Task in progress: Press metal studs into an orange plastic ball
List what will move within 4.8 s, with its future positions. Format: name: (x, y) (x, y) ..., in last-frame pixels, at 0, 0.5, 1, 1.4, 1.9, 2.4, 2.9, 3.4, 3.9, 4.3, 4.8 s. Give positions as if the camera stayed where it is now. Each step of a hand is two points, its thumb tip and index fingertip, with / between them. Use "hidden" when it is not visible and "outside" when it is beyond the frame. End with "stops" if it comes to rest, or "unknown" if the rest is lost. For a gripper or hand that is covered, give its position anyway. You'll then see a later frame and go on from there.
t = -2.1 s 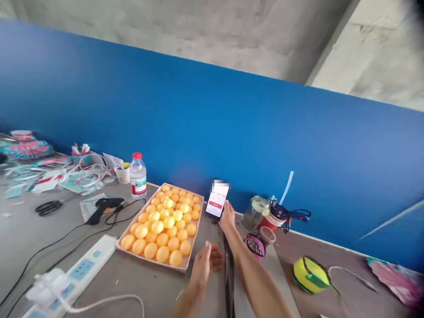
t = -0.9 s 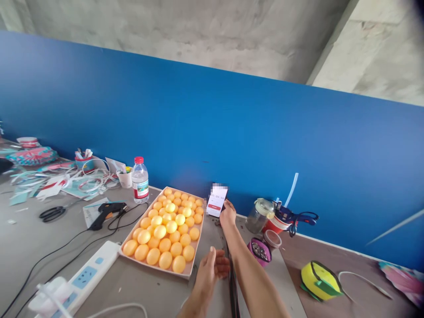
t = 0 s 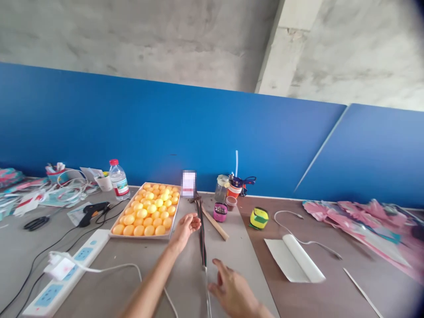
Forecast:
black strap with gray power cord: (203, 252) (208, 242) (233, 191) (235, 207) (239, 220) stops
left hand: (194, 215)/(197, 216) (187, 205)/(191, 206) (183, 229)/(185, 229) (183, 238)/(187, 239) (189, 246)/(194, 241) (148, 216)/(151, 207) (159, 206)/(161, 199) (210, 229)/(206, 227) (193, 219)/(201, 227) (198, 222)/(203, 222) (201, 226)/(203, 225)
right hand: (213, 285)/(211, 263) (222, 254)/(214, 240) (256, 175)/(248, 170) (252, 196)/(247, 192) (255, 211)/(252, 203) (212, 246)/(207, 242) (217, 244)/(211, 238) (234, 229)/(230, 222) (223, 208)/(219, 210) stops

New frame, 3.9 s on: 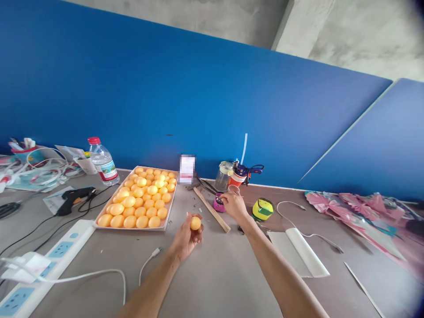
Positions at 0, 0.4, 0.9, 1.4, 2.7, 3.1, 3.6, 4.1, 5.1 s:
orange plastic ball: (195, 223) (199, 222) (201, 224) (201, 224) (196, 218) (195, 216) (196, 218) (197, 218) (200, 214)
left hand: (192, 212)/(200, 219) (197, 215)/(202, 214) (201, 220)/(203, 217) (201, 223)/(201, 215) (197, 217)/(197, 212) (194, 215)/(195, 212) (196, 215)/(197, 214) (197, 217)/(197, 211) (199, 217)/(199, 211)
right hand: (225, 198)/(220, 199) (221, 199)/(220, 200) (222, 197)/(219, 198) (223, 205)/(224, 207) (207, 229)/(207, 230) (200, 272)/(196, 276) (227, 197)/(223, 200) (207, 215)/(208, 215) (211, 218)/(211, 218)

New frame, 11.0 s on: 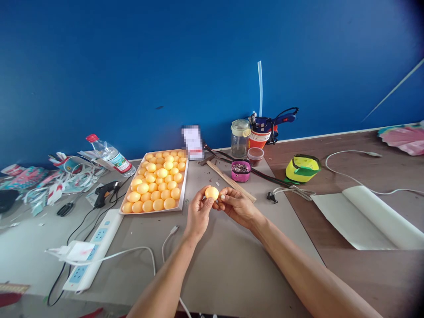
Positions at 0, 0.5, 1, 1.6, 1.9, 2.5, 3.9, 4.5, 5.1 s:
orange plastic ball: (211, 193) (212, 192) (207, 190) (195, 190) (190, 189) (196, 190) (202, 190) stops
small metal stud: hidden (216, 195) (207, 191) (192, 188) (187, 187) (194, 187) (200, 188) stops
left hand: (213, 197)/(212, 188) (209, 194)/(215, 191) (202, 190)/(208, 182) (189, 189)/(201, 189) (184, 186)/(195, 188) (192, 187)/(201, 188) (199, 188)/(206, 190) stops
right hand: (221, 196)/(222, 199) (222, 195)/(225, 198) (223, 197)/(223, 195) (217, 200)/(216, 195) (212, 198)/(213, 194) (244, 178)/(238, 176) (245, 182)/(241, 185) unknown

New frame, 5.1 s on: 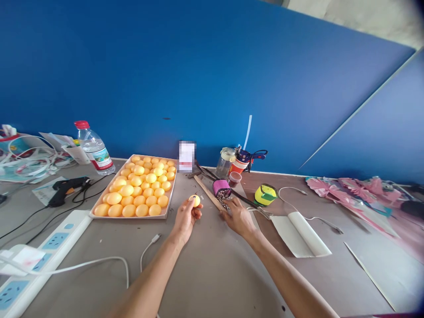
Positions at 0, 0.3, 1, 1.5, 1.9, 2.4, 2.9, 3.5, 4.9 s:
wooden ruler: (211, 196) (209, 196) (197, 197) stops
small metal stud: hidden hidden hidden hidden hidden (217, 205) (212, 204) (207, 200) (206, 202)
left hand: (195, 198)/(197, 201) (195, 198)/(198, 200) (196, 198)/(198, 201) (197, 198)/(198, 200) (198, 201)/(199, 193) (201, 202)/(202, 194) stops
right hand: (224, 210)/(223, 203) (219, 215)/(217, 203) (232, 209)/(227, 206) (227, 206)/(225, 207) (224, 205)/(222, 206) (220, 206)/(220, 207) (215, 203)/(215, 203) (209, 203)/(209, 204) (208, 204)/(208, 206)

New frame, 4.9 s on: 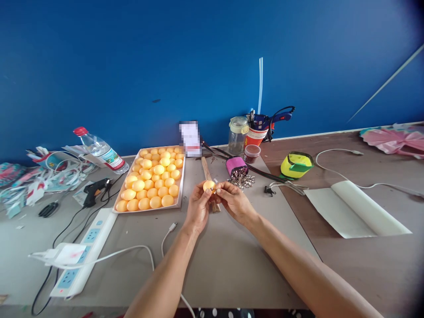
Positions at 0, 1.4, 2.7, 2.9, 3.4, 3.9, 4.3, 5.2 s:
right hand: (216, 190)/(218, 192) (229, 182)/(229, 183) (228, 182)/(228, 183) (225, 187)/(223, 185) (222, 189)/(224, 191) (221, 190)/(223, 192) (219, 191)/(222, 193) (241, 182)/(240, 177)

